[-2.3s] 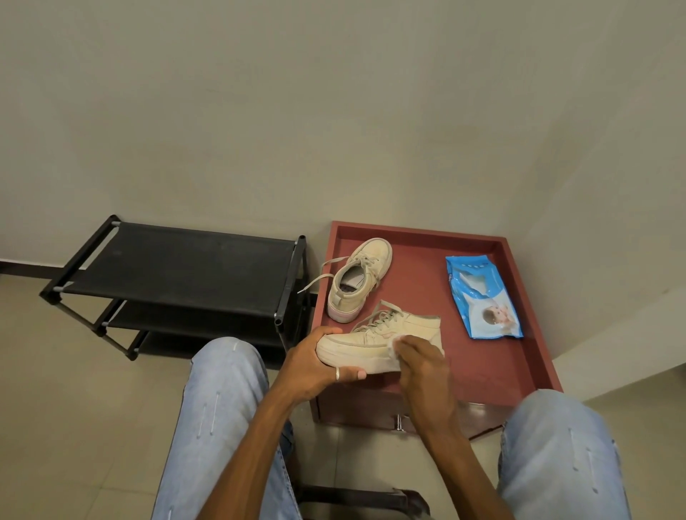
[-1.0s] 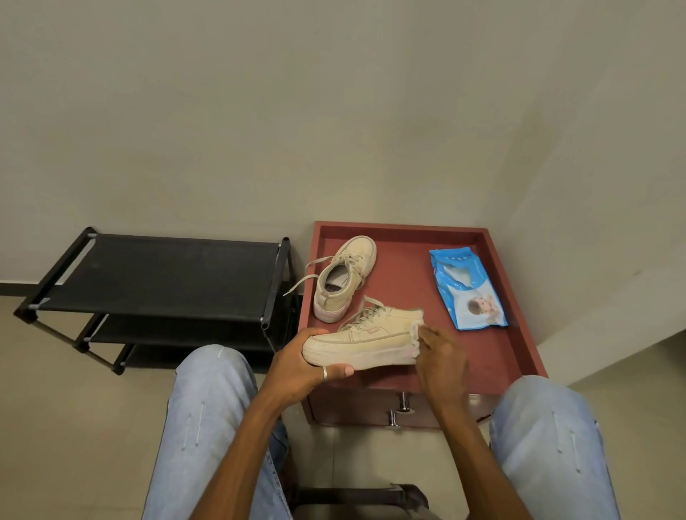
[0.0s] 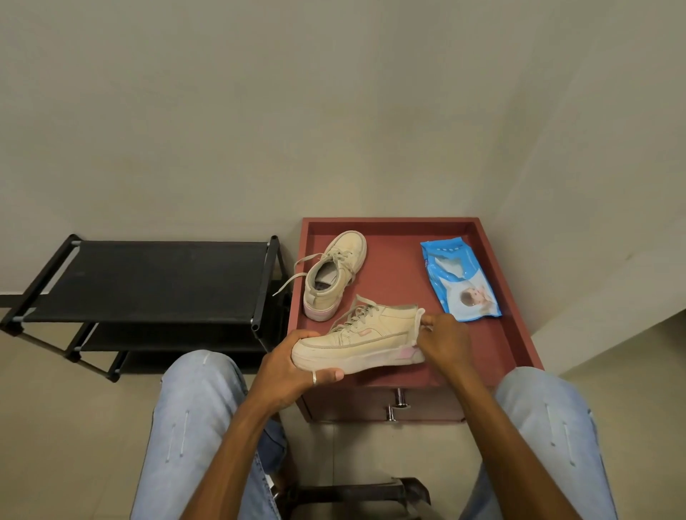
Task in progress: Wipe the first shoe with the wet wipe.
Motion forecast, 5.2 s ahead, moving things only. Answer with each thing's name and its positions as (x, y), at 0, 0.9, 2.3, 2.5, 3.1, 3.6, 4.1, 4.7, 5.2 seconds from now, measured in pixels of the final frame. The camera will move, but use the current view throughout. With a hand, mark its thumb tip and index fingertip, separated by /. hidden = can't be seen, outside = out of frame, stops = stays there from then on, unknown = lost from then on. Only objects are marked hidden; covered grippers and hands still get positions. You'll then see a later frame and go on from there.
cream sneaker with pink heel: (361, 338) (361, 336) (363, 329) stops
white wet wipe: (418, 325) (421, 328) (325, 353) (311, 356) (333, 347) (322, 354) (318, 359) (330, 356) (340, 353)
left hand: (341, 376)/(322, 338) (343, 375)/(322, 338) (327, 367)/(319, 330) (322, 363)/(317, 331) (326, 365)/(318, 330) (325, 362)/(317, 324) (319, 363)/(315, 328) (324, 348)/(313, 322) (323, 345)/(309, 325)
right hand: (429, 335)/(413, 330) (428, 343)/(418, 346) (337, 373)/(328, 350) (321, 383)/(307, 358) (345, 369)/(333, 351) (333, 369)/(320, 355) (328, 368)/(313, 347) (331, 359)/(326, 347) (346, 352)/(343, 334)

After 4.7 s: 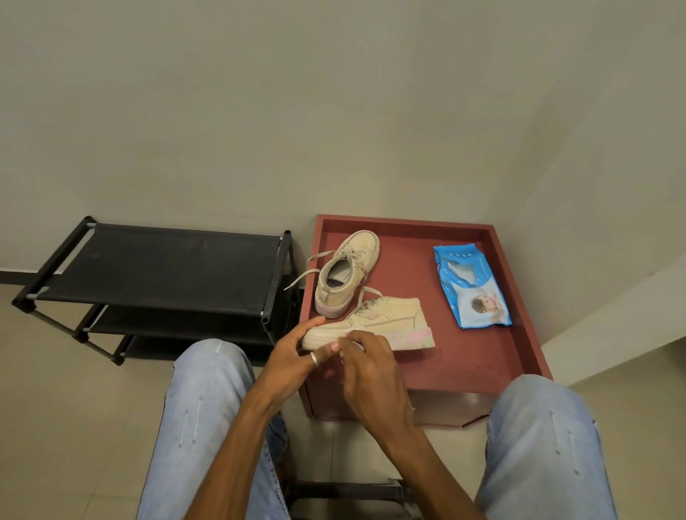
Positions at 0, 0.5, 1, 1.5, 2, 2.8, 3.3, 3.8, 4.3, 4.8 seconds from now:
white wet wipe: (343, 353) (353, 351) (359, 355) (378, 350) (394, 341) (390, 331) (379, 335) (402, 329) (403, 333) (382, 354)
right hand: (344, 356)/(340, 344) (359, 350)/(357, 332) (366, 349)/(361, 338) (386, 349)/(381, 339) (408, 330)/(404, 325) (394, 344)/(393, 337) (394, 350)/(380, 345) (411, 355)/(400, 346) (416, 357)/(405, 346) (374, 359)/(374, 329)

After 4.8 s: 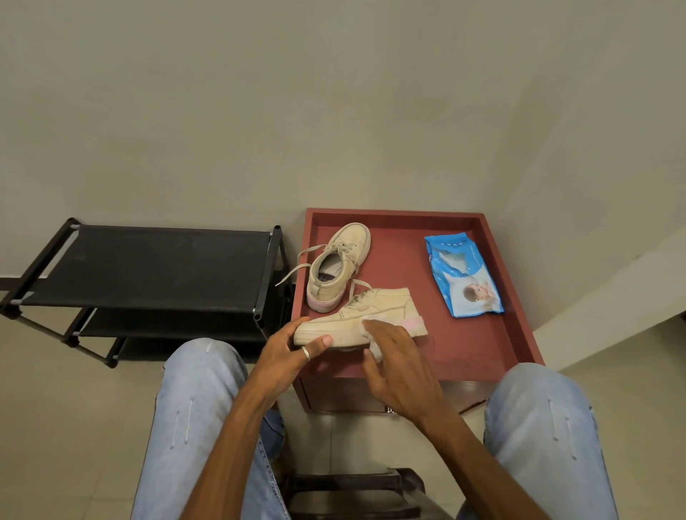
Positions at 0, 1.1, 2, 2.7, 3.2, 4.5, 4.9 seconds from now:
white wet wipe: (374, 346) (381, 343) (416, 320) (425, 328) (427, 324) (418, 318) (424, 326)
left hand: (328, 337)/(315, 318) (329, 338)/(316, 318) (329, 338)/(318, 318) (327, 338)/(316, 317) (329, 341)/(316, 318) (341, 349)/(316, 319) (343, 350)/(315, 319)
right hand: (367, 352)/(365, 322) (390, 341)/(381, 329) (425, 325)/(422, 313) (433, 342)/(418, 323) (429, 327)/(421, 316) (426, 324)/(420, 317) (432, 325)/(429, 328)

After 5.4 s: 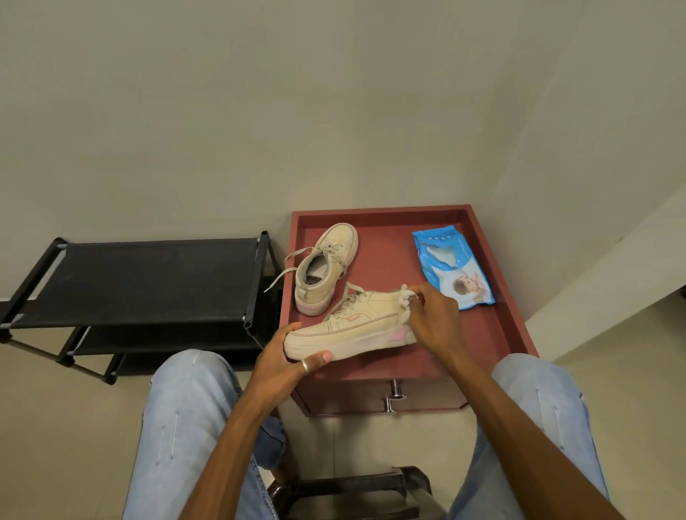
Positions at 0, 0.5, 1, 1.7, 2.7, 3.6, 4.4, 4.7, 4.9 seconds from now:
cream sneaker with pink heel: (353, 325) (354, 327) (355, 331) (350, 335) (354, 338) (435, 266) (386, 307) (388, 305) (392, 285)
white wet wipe: (406, 301) (414, 311) (417, 287) (369, 312) (413, 324) (447, 305) (381, 342) (384, 347) (383, 322)
left hand: (329, 355)/(302, 323) (329, 357)/(303, 323) (332, 366)/(305, 323) (335, 372)/(313, 326) (336, 375)/(314, 323) (338, 347)/(327, 319) (349, 352)/(342, 333) stops
right hand: (415, 299)/(408, 297) (423, 312)/(418, 312) (420, 291)/(417, 289) (384, 331)/(371, 312) (422, 326)/(409, 319) (439, 304)/(452, 298) (396, 352)/(394, 329) (407, 358)/(396, 336) (403, 331)/(395, 319)

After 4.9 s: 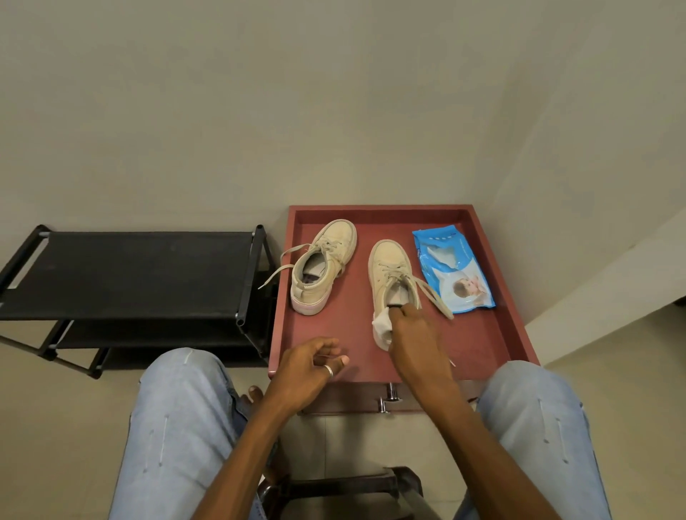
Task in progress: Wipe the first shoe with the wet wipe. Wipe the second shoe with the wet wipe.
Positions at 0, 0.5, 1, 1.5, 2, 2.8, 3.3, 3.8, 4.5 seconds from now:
cream sneaker with pink heel: (393, 287) (392, 270) (387, 279) stops
cream sneaker with pink heel: (323, 266) (323, 266) (323, 268) (315, 338) (315, 348) (313, 357) (314, 352) (308, 346) (313, 340)
white wet wipe: (382, 324) (386, 297) (379, 312) (376, 334) (383, 353) (403, 292) (365, 271) (364, 345) (285, 334)
left hand: (344, 357)/(338, 338) (322, 323)/(310, 298) (312, 303)/(310, 294) (292, 352)/(295, 349) (261, 346)/(273, 343) (273, 348)/(283, 348) (271, 342)/(285, 323) (270, 329)/(279, 319) (298, 395)/(274, 315)
right hand: (403, 334)/(395, 321) (403, 311)/(400, 291) (392, 321)/(380, 297) (386, 343)/(372, 318) (371, 363)/(369, 351) (374, 299)/(363, 301) (352, 264)/(349, 274) (367, 323)/(354, 328) (290, 356)/(292, 323)

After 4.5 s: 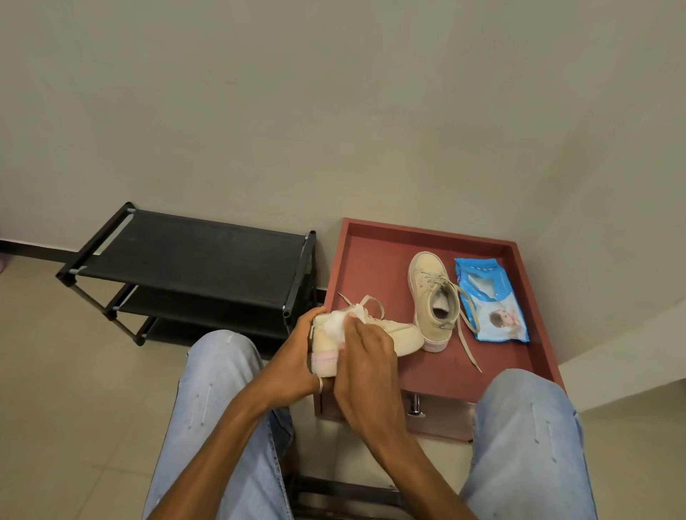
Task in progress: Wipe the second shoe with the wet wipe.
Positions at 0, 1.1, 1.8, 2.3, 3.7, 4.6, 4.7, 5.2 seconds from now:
cream sneaker with pink heel: (362, 336) (353, 343) (350, 345) (363, 346) (361, 352) stops
white wet wipe: (341, 325) (341, 328) (355, 331) (329, 339) (355, 339) (385, 345) (384, 350) (378, 348)
left hand: (342, 383)/(330, 308) (334, 385)/(334, 316) (329, 385)/(331, 315) (328, 384)/(328, 319) (321, 385)/(340, 323) (319, 392)/(335, 328) stops
right hand: (344, 345)/(347, 317) (353, 353)/(342, 326) (363, 356)/(355, 326) (346, 372)/(334, 341) (370, 367)/(358, 341) (390, 365)/(373, 361) (402, 358)/(394, 365) (394, 361)/(379, 350)

